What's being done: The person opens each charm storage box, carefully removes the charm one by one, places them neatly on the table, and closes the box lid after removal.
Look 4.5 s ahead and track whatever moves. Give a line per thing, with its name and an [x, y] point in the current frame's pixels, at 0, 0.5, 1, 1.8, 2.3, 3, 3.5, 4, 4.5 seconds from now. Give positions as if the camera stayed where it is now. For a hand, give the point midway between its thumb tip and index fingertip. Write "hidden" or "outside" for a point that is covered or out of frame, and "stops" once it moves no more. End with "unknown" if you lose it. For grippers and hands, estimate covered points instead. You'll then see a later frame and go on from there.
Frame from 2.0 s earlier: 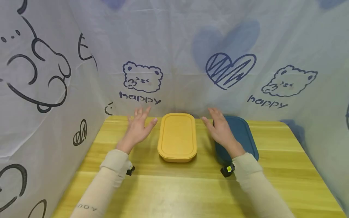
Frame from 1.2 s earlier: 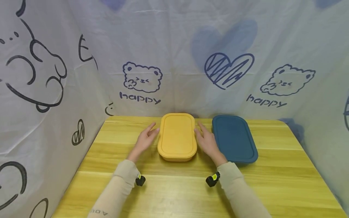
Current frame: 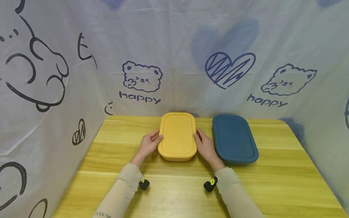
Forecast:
yellow box lid: [177, 134] [177, 135] [177, 135] [177, 133] [177, 131] [175, 130] [171, 132] [167, 132] [164, 133]
left hand: [161, 131] [161, 131] [161, 131] [160, 130] [160, 128] [157, 128] [154, 130] [151, 132] [150, 135]
right hand: [193, 129] [193, 130] [193, 130] [192, 128] [194, 126] [191, 125] [187, 125] [181, 124] [175, 123]

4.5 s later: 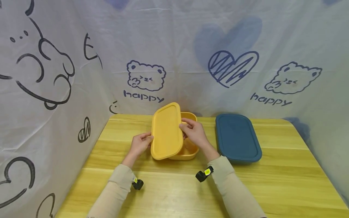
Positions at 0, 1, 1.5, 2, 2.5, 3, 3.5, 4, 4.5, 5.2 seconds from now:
yellow box lid: [167, 131] [162, 133] [162, 134] [162, 136] [162, 136] [162, 136] [161, 136] [158, 137] [153, 137] [146, 139]
left hand: [153, 133] [151, 137] [152, 138] [152, 139] [150, 127] [159, 110] [161, 109] [158, 111] [151, 110] [140, 113]
right hand: [178, 121] [170, 121] [168, 122] [166, 122] [165, 121] [165, 121] [162, 121] [157, 122] [157, 127] [155, 146]

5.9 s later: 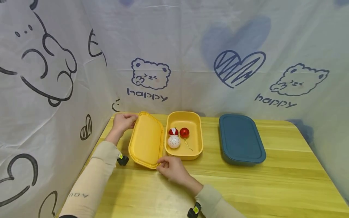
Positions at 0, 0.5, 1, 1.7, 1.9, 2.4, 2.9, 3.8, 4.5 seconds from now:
yellow box lid: [147, 140] [145, 142] [145, 144] [145, 147] [145, 148] [139, 146] [133, 144] [126, 137] [125, 136]
left hand: [139, 116] [135, 119] [134, 124] [133, 134] [132, 135] [127, 136] [119, 137] [111, 136] [109, 137]
right hand: [157, 163] [156, 167] [156, 168] [156, 168] [156, 168] [150, 165] [145, 161] [136, 153] [134, 152]

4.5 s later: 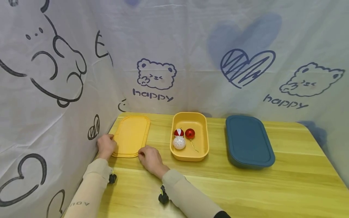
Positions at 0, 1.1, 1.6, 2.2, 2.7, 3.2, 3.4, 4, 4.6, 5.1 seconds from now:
left hand: [115, 137] [151, 123] [169, 124] [193, 125] [209, 127] [217, 128] [222, 129] [225, 132] [226, 134] [226, 135]
right hand: [139, 152] [168, 135] [182, 133] [208, 129] [226, 129] [241, 131] [249, 132] [264, 136] stops

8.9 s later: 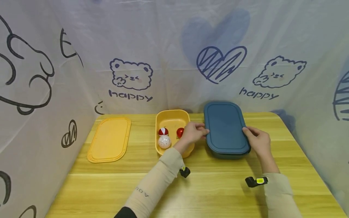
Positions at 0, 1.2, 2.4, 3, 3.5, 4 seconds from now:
dark blue box lid: [226, 128] [212, 124] [194, 122] [181, 122] [171, 123] [165, 125]
left hand: [205, 127] [191, 125] [175, 126] [162, 128] [154, 130] [152, 133]
right hand: [240, 126] [226, 123] [210, 119] [195, 117] [183, 118] [174, 120]

